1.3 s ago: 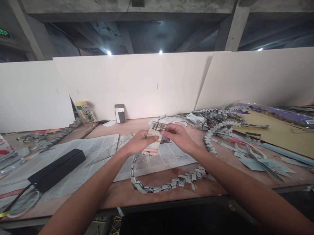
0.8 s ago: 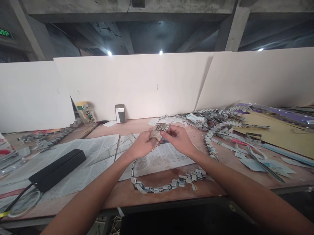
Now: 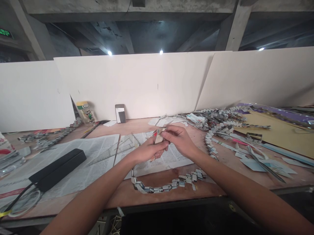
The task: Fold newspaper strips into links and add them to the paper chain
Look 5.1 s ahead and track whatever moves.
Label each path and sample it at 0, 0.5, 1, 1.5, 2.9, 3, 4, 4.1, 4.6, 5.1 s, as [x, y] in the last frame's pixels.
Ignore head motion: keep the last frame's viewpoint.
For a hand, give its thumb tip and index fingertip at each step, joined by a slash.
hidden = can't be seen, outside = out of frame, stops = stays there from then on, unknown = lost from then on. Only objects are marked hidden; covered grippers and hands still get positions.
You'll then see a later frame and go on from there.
newspaper strip: [158, 140] [158, 142] [161, 143] [161, 143] [143, 128] [148, 132] [158, 134] stops
left hand: [171, 142]/[164, 150] [171, 141]/[167, 152] [161, 130]/[161, 130] [161, 130]/[162, 130] [137, 112]/[138, 114] [141, 115]/[141, 121] [157, 140]/[162, 141] [156, 141]/[162, 141] [148, 137]/[152, 141] [155, 138]/[154, 136]
right hand: [162, 133]/[166, 140] [163, 132]/[163, 136] [163, 131]/[163, 132] [163, 131]/[163, 132] [155, 143]/[155, 148] [157, 137]/[155, 141] [164, 129]/[164, 132] [164, 129]/[163, 131] [165, 132]/[163, 133] [163, 136]/[162, 136]

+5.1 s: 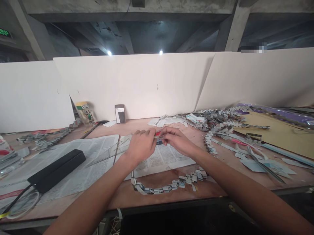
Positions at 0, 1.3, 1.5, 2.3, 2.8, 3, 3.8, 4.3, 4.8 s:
newspaper strip: [158, 136] [159, 136] [159, 135] [161, 134] [160, 133] [161, 133] [163, 132] [163, 131] [161, 129]
left hand: [155, 138]/[154, 137] [163, 138]/[165, 145] [164, 137]/[163, 146] [164, 137]/[165, 145] [163, 136]/[162, 146] [164, 136]/[163, 146] [162, 137]/[160, 149] [162, 138]/[158, 149] [157, 136]/[154, 147]
right hand: [163, 137]/[162, 137] [165, 134]/[163, 135] [166, 132]/[164, 134] [165, 133]/[165, 136] [164, 134]/[164, 140] [164, 132]/[165, 139] [169, 128]/[171, 131] [162, 134]/[164, 139] [167, 124]/[170, 130]

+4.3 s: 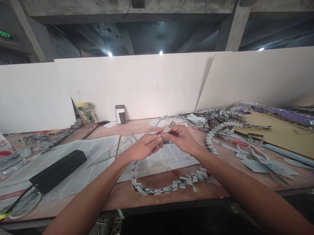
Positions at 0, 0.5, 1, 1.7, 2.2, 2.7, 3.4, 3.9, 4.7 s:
left hand: [162, 138]/[159, 150] [157, 136]/[155, 148] [155, 130]/[157, 131] [159, 138]/[156, 142] [158, 138]/[156, 141] [157, 138]/[155, 141] [152, 135]/[151, 138] [161, 138]/[160, 142] [159, 137]/[158, 141]
right hand: [163, 135]/[165, 139] [168, 124]/[171, 131] [168, 126]/[170, 132] [168, 127]/[171, 131] [163, 134]/[165, 137] [175, 121]/[176, 125] [168, 126]/[173, 133] [166, 130]/[171, 137] [165, 130]/[166, 135]

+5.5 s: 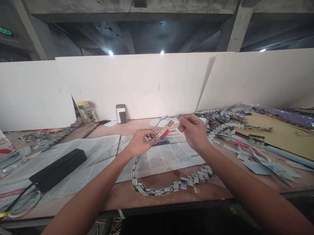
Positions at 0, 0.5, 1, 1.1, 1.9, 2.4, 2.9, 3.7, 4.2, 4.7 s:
left hand: [160, 138]/[161, 140] [164, 139]/[162, 143] [153, 133]/[155, 135] [160, 133]/[162, 133] [163, 134]/[163, 134] [163, 133]/[161, 131] [166, 137]/[168, 136] [163, 133]/[164, 133] [158, 128]/[158, 128] [156, 128]/[157, 129]
right hand: [179, 120]/[179, 123] [167, 132]/[168, 135] [169, 127]/[173, 134] [167, 130]/[169, 136] [165, 132]/[164, 135] [162, 136]/[164, 132] [167, 131]/[166, 132] [169, 130]/[168, 132] [172, 128]/[172, 130] [171, 128]/[171, 132]

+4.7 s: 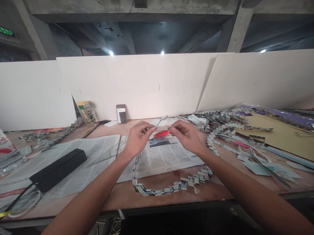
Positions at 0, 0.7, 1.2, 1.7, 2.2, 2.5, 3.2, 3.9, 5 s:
newspaper strip: [163, 127] [159, 129] [157, 132] [161, 132] [160, 136] [161, 139] [159, 137] [147, 119] [157, 130]
left hand: [156, 128]/[157, 129] [152, 127]/[152, 132] [154, 126]/[154, 130] [159, 133]/[160, 128] [163, 137]/[161, 143] [161, 136]/[157, 147] [160, 139]/[164, 134] [147, 121]/[148, 118] [157, 127]/[159, 121]
right hand: [171, 129]/[171, 132] [168, 130]/[169, 134] [162, 137]/[162, 142] [166, 135]/[171, 143] [163, 141]/[163, 146] [162, 141]/[162, 148] [164, 137]/[166, 147] [169, 133]/[165, 132] [166, 140]/[157, 139]

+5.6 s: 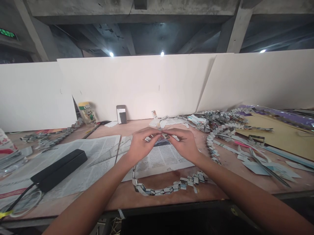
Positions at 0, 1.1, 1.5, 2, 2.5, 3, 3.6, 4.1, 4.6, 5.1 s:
newspaper strip: [160, 129] [165, 122] [164, 128] [163, 130] [176, 130] [174, 130] [177, 130] [178, 131] [173, 132] [159, 140]
left hand: [160, 135]/[163, 134] [163, 135]/[163, 134] [163, 132]/[163, 132] [163, 133]/[165, 135] [165, 135]/[165, 133] [163, 134]/[164, 132] [164, 134]/[165, 134] [163, 132]/[164, 133] [161, 129]/[162, 133] [158, 127]/[158, 132]
right hand: [167, 136]/[160, 132] [165, 133]/[164, 136] [164, 134]/[166, 133] [165, 134]/[164, 135] [168, 130]/[167, 134] [167, 131]/[164, 133] [168, 130]/[166, 132] [168, 130]/[167, 132] [165, 132]/[164, 128] [163, 144]/[155, 141]

